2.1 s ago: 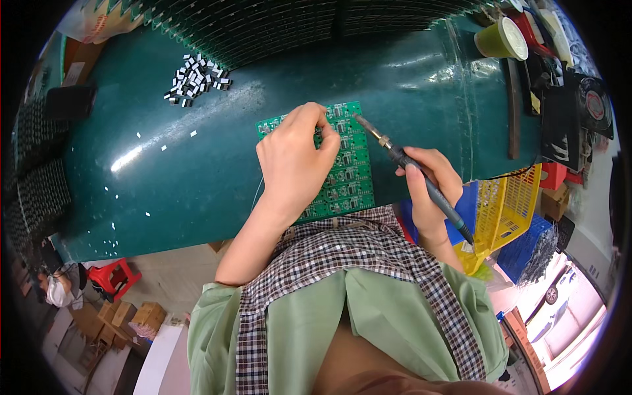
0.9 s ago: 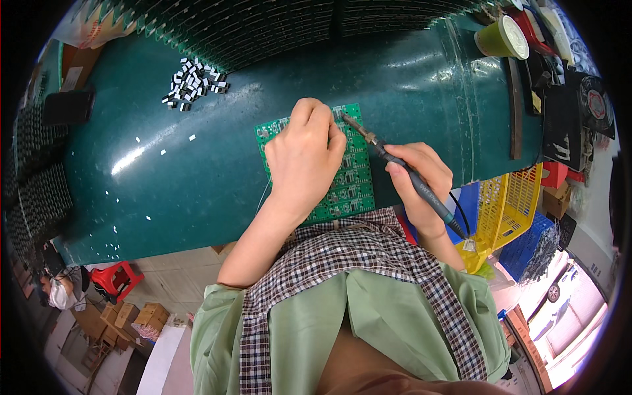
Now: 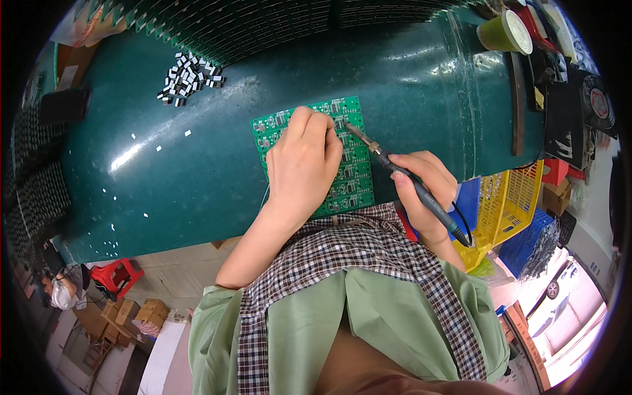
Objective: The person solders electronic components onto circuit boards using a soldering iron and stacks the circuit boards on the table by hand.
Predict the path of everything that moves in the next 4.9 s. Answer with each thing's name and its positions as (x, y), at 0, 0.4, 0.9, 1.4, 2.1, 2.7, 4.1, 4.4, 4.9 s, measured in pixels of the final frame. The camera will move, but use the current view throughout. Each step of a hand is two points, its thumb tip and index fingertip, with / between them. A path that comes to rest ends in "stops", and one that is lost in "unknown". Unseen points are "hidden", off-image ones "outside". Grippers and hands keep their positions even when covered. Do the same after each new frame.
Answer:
soldering iron: (406, 179) (401, 182) (406, 192) (402, 195) (404, 206) (401, 213) (404, 231) (402, 231) (405, 240)
left hand: (328, 133)/(326, 127) (333, 134)/(331, 130) (326, 146)/(328, 140) (333, 149)/(333, 142) (329, 159)/(331, 153) (337, 163)/(337, 159) (334, 188)/(332, 185) (334, 187)/(336, 182) (340, 190)/(340, 187)
right hand: (395, 173)/(395, 157) (389, 180)/(391, 163) (398, 190)/(398, 174) (390, 192)/(391, 176) (394, 203)/(396, 188) (390, 211)/(393, 197) (394, 228)/(397, 216) (391, 226)/(394, 214) (395, 235)/(399, 223)

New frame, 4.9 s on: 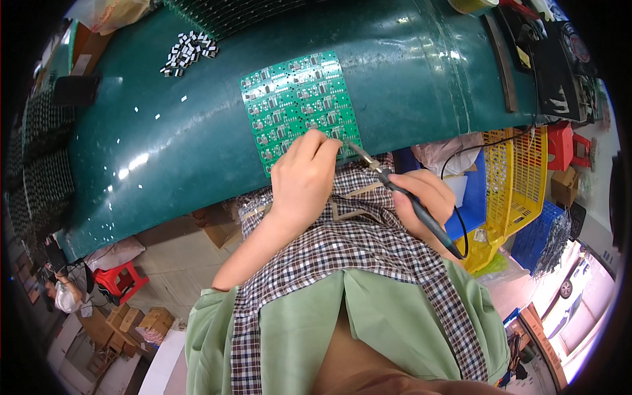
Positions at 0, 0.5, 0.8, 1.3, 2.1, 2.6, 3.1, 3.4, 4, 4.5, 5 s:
soldering iron: (405, 196) (402, 199) (401, 200) (423, 189) (415, 158) (383, 127) (351, 107) (348, 107) (349, 119) (355, 126) (354, 133)
left hand: (331, 151)/(331, 145) (328, 157)/(331, 152) (335, 158)/(337, 151) (249, 158)/(247, 155) (252, 130)/(250, 129) (245, 99)/(241, 97) (263, 96)/(259, 93) (265, 93)/(259, 92) (273, 96)/(266, 94) (274, 110)/(269, 102) (281, 112)/(278, 104)
right hand: (394, 192)/(395, 175) (390, 197)/(391, 182) (388, 199)/(390, 182) (423, 192)/(426, 174) (411, 155)/(411, 146) (380, 131)/(378, 109) (341, 103)/(339, 90) (336, 103)/(334, 91) (338, 118)/(336, 102) (345, 124)/(341, 108) (345, 132)/(341, 115)

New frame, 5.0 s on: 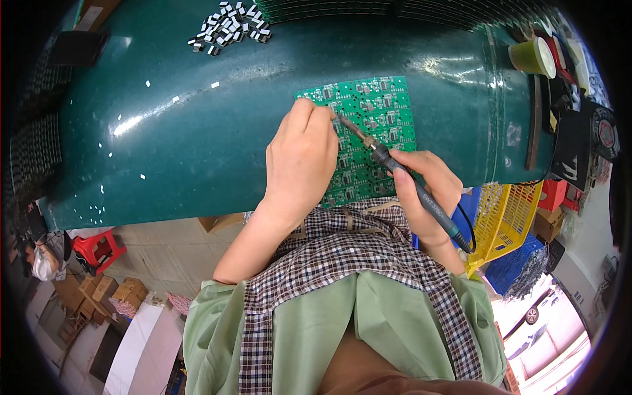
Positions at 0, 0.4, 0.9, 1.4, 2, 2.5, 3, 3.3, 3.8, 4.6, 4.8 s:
soldering iron: (405, 175) (412, 183) (405, 186) (412, 199) (406, 204) (411, 216) (407, 215) (409, 221) (409, 226) (410, 239) (409, 238)
left hand: (328, 126)/(327, 117) (326, 137)/(325, 129) (330, 139)/(331, 131) (330, 154)/(327, 149) (333, 153)/(336, 146) (332, 165)/(332, 160) (335, 163)/(335, 159) (335, 166)/(333, 163) (333, 178)/(333, 174) (335, 190)/(336, 187) (334, 190)/(337, 185)
right hand: (395, 170)/(397, 153) (404, 178)/(406, 161) (397, 184)/(399, 166) (404, 196)/(408, 179) (397, 200)/(400, 183) (403, 212)/(406, 196) (398, 210)/(400, 193) (399, 217)/(402, 200) (399, 221)/(402, 206) (403, 235)/(406, 220) (400, 233)/(403, 218)

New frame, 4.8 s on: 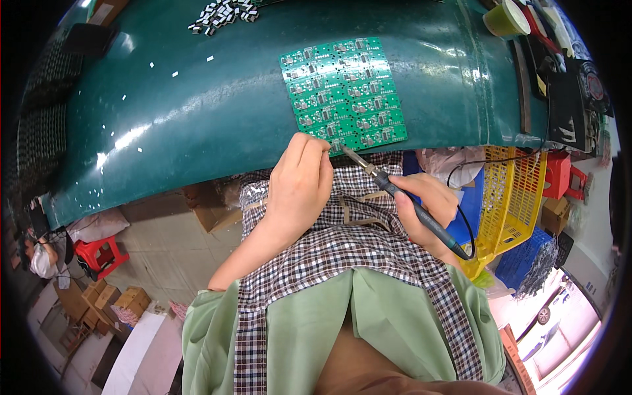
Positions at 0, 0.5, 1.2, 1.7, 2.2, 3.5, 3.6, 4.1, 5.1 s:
soldering iron: (405, 199) (402, 203) (415, 176) (411, 195) (414, 193) (484, 166) (482, 168) (476, 166) (440, 148)
green circuit board panel: (345, 97) (345, 97) (345, 97) (345, 97) (345, 97) (369, 108) (368, 107) (365, 109) (356, 108)
left hand: (323, 156)/(325, 149) (331, 158)/(332, 154) (295, 142)/(294, 139) (297, 138)/(294, 141) (297, 140)/(295, 142) (311, 165)/(307, 146) (310, 167)/(306, 149) (309, 172)/(305, 151) (320, 193)/(304, 162)
right hand: (395, 195)/(396, 177) (392, 200)/(393, 183) (413, 184)/(417, 161) (410, 196)/(411, 181) (412, 196)/(410, 179) (469, 176)/(494, 148) (456, 170)/(490, 149) (450, 166)/(480, 144) (418, 143)/(437, 118)

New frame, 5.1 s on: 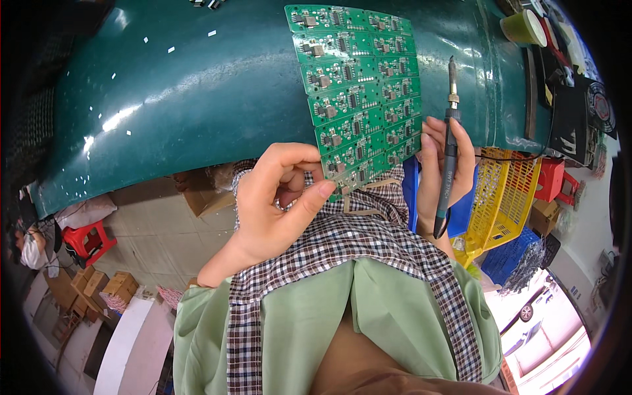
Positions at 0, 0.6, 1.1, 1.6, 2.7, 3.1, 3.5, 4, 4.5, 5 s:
soldering iron: (450, 146) (440, 145) (439, 145) (572, 155) hidden (552, 44) (474, 138) (433, 108) (420, 123) (435, 114)
green circuit board panel: (372, 98) (359, 101) (354, 101) (232, 70) (110, 113) (95, 128) stops
green circuit board panel: hidden hidden hidden hidden hidden outside (413, 105) (348, 135) (337, 133) (352, 134)
left hand: (329, 184)/(314, 151) (325, 175)/(310, 145) (316, 166)/(303, 140) (181, 140)/(178, 125) (93, 147)/(97, 138) (90, 177)/(87, 169) (246, 137)/(221, 114) (267, 153)/(278, 141) (260, 146)/(260, 136) (276, 150)/(278, 145)
right hand: (428, 138)/(450, 116) (417, 137)/(435, 114) (416, 139)/(433, 116) (547, 125)/(564, 114) unknown

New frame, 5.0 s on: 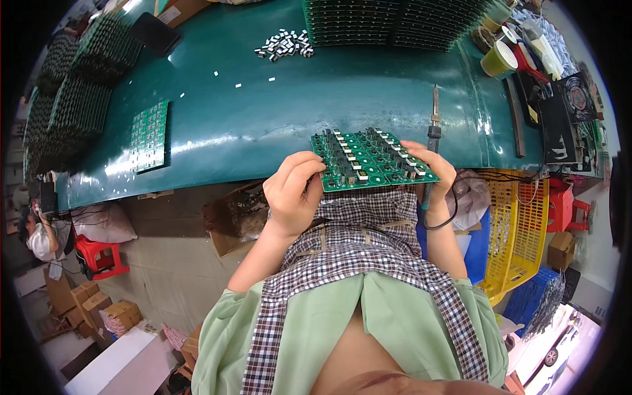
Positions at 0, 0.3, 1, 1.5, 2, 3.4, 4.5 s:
soldering iron: (433, 144) (430, 142) (423, 157) (414, 170) (353, 128) (433, 159) (362, 163)
green circuit board panel: (371, 159) (366, 158) (359, 173) (348, 178) (349, 179) (348, 163) (350, 164)
left hand: (314, 172)/(317, 164) (309, 172)/(313, 163) (302, 182)/(305, 169) (313, 171)/(321, 170) (312, 171)/(323, 169) (298, 156)/(314, 154) (310, 158)/(323, 155)
right hand: (410, 158)/(408, 149) (406, 158)/(407, 147) (403, 170)/(402, 161) (397, 178)/(397, 173) (345, 156)/(341, 141) (402, 161)/(414, 143) (349, 189)/(343, 180)

